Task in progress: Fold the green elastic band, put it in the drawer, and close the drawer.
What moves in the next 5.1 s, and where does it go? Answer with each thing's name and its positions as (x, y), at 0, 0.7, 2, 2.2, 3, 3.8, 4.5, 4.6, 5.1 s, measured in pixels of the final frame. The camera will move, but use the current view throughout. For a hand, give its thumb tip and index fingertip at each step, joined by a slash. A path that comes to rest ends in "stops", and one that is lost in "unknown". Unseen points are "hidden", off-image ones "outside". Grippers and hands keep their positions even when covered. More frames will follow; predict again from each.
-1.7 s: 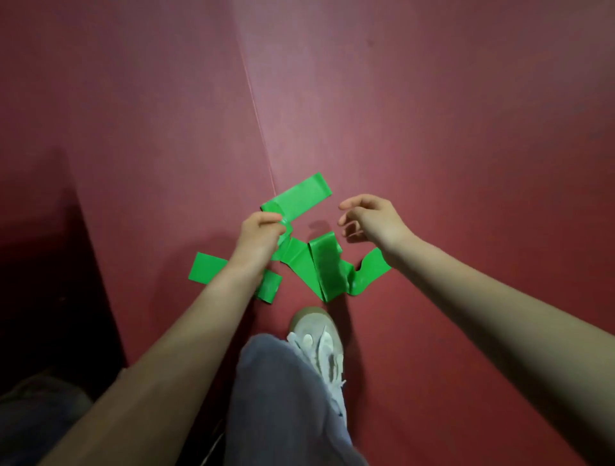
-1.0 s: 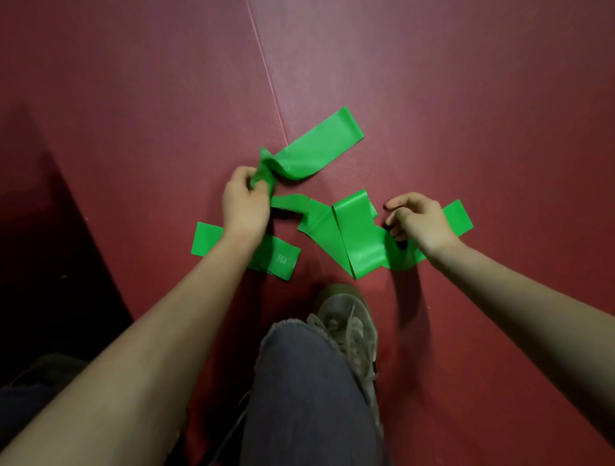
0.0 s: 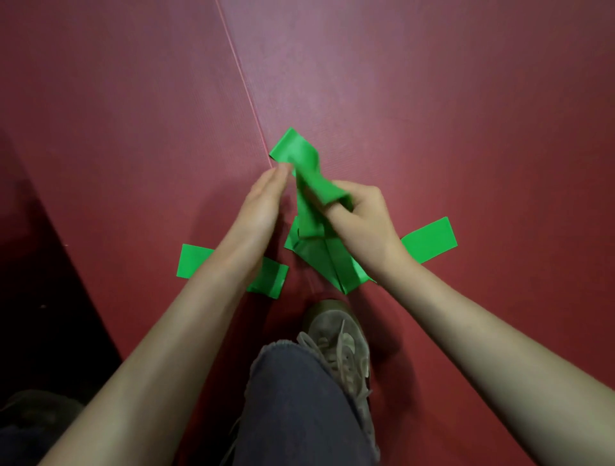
green elastic band bundle: (315, 202) (336, 236) (348, 220) (345, 224) (334, 212) (329, 197) (310, 196) (299, 200) (277, 192)
left hand: (289, 166)/(312, 168) (335, 200)/(345, 206) (336, 164)/(366, 175) (339, 161)/(364, 181) (335, 168)/(359, 173) (333, 140)/(357, 158) (306, 114)/(339, 141) (296, 107)/(329, 131) (273, 98)/(304, 122)
right hand: (305, 193)/(303, 208) (392, 223)/(398, 215) (348, 198)/(372, 166) (338, 192)/(354, 158) (351, 175)/(379, 166) (307, 224)/(303, 215) (286, 240)/(276, 238) (276, 246)/(261, 238) (300, 278)/(297, 269)

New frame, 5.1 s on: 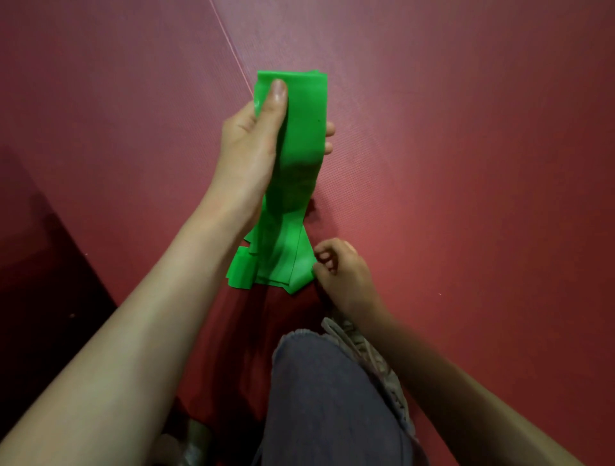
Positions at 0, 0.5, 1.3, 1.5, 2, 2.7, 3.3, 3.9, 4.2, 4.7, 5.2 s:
green elastic band bundle: (291, 178) (291, 182) (292, 193) (311, 206) (303, 214) (293, 204) (269, 189) (208, 186) (216, 223) (233, 220) (242, 226)
left hand: (279, 82)/(313, 102) (276, 99)/(304, 122) (288, 114)/(313, 135) (309, 153)/(328, 168) (290, 165)/(310, 175) (257, 150)/(303, 166) (247, 131)/(281, 139) (187, 92)/(222, 106) (203, 146)/(232, 157) (196, 129)/(227, 139) (213, 149)/(239, 157)
right hand: (317, 264)/(313, 255) (231, 267)/(230, 271) (340, 207)/(350, 195) (334, 193)/(346, 167) (334, 191)/(324, 181) (298, 170)/(308, 144) (271, 169)/(300, 127) (210, 219)/(192, 217) (206, 246)/(187, 249) (251, 299)/(250, 269) (311, 236)/(314, 225)

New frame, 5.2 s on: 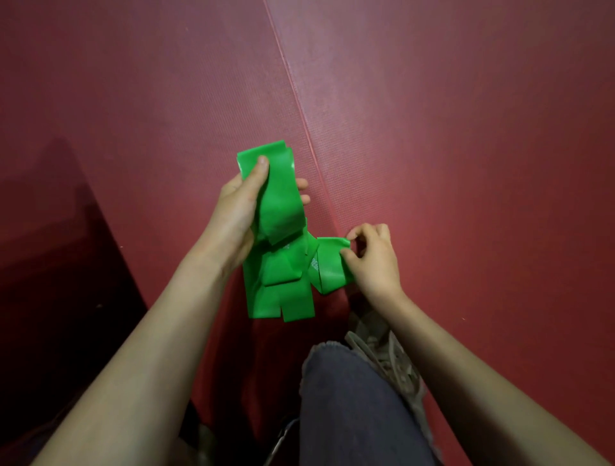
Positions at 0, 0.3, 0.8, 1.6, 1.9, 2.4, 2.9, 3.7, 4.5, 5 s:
green elastic band bundle: (281, 233) (281, 229) (317, 212) (319, 209) (310, 196) hidden hidden hidden hidden hidden
left hand: (268, 157)/(292, 167) (259, 151)/(286, 160) (306, 155)/(331, 160) (294, 144)/(355, 164) (291, 140)/(321, 127) unknown
right hand: (343, 248)/(346, 238) (373, 210)/(386, 209) (326, 173)/(336, 167) (333, 149)/(339, 147) (308, 146)/(321, 123) unknown

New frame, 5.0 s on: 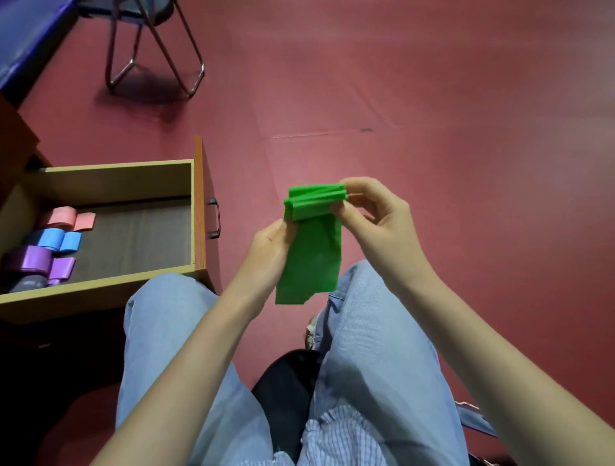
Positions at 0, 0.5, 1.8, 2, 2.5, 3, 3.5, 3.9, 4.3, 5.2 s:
green elastic band bundle: (312, 245) (315, 239) (321, 200) (322, 207) (305, 250) (306, 285) (312, 259) (315, 261) (316, 256) (299, 234)
left hand: (298, 207)/(318, 221) (326, 269)/(352, 262) (327, 175)/(323, 144) (322, 179)/(334, 177) (316, 212)/(326, 199) (312, 239)/(329, 245) (318, 244)/(326, 227) (320, 227)/(316, 208) (283, 202)/(328, 219) (290, 204)/(305, 210)
right hand: (327, 202)/(329, 191) (332, 157)/(335, 151) (335, 137)/(335, 128) (335, 150)/(336, 140) (330, 227)/(326, 219) (328, 253)/(315, 242) (321, 243)/(325, 216) (320, 226)/(321, 207) (318, 229)/(318, 212) (322, 225)/(289, 228)

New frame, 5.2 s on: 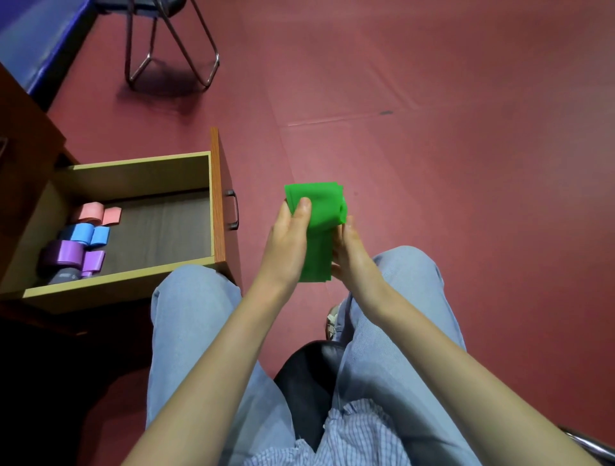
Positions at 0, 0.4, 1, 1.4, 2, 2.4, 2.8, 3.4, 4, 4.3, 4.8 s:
green elastic band bundle: (317, 226) (316, 242) (321, 250) (316, 242) (312, 254) (312, 260) (308, 251) (249, 227) (136, 222) (115, 253) (105, 278)
left hand: (308, 195)/(323, 200) (315, 199)/(325, 197) (299, 189)/(347, 221) (321, 217)/(319, 202) (323, 228)/(310, 198) (315, 224)/(315, 212) (311, 241)/(312, 232) (261, 227)/(260, 216) (142, 224)/(118, 214) (110, 258)/(103, 252) (80, 278)/(78, 277)
right hand: (341, 215)/(306, 219) (324, 225)/(313, 225) (329, 237)/(326, 216) (339, 224)/(311, 207) (322, 243)/(309, 229) (322, 263)/(313, 231) (338, 244)/(328, 197) (270, 239)/(263, 228) (157, 234)/(154, 228) (124, 254)/(126, 253) (115, 276)/(122, 277)

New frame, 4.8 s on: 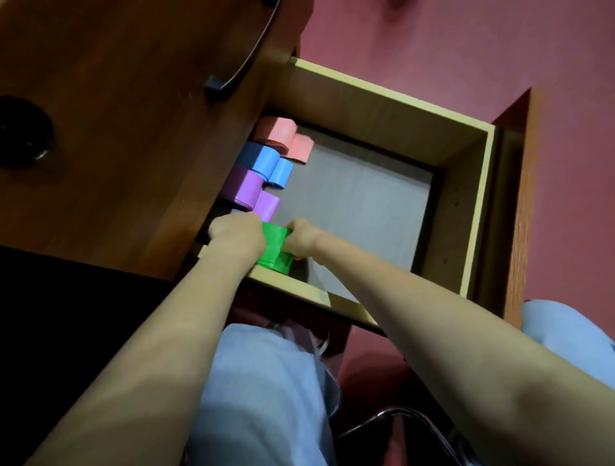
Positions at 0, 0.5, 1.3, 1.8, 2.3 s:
green elastic band bundle: (275, 247) (277, 250) (282, 258) hidden hidden
wooden drawer with black handle: (351, 197) (351, 197) (354, 209) (287, 191) (262, 143)
left hand: (252, 235)/(246, 225) (311, 233)/(319, 227) (501, 315)/(471, 260) (351, 262)/(369, 194) (236, 257)/(242, 187)
right hand: (283, 245)/(285, 241) (310, 241)/(310, 234) (457, 269)/(482, 203) (343, 257)/(368, 228) (237, 287)/(205, 246)

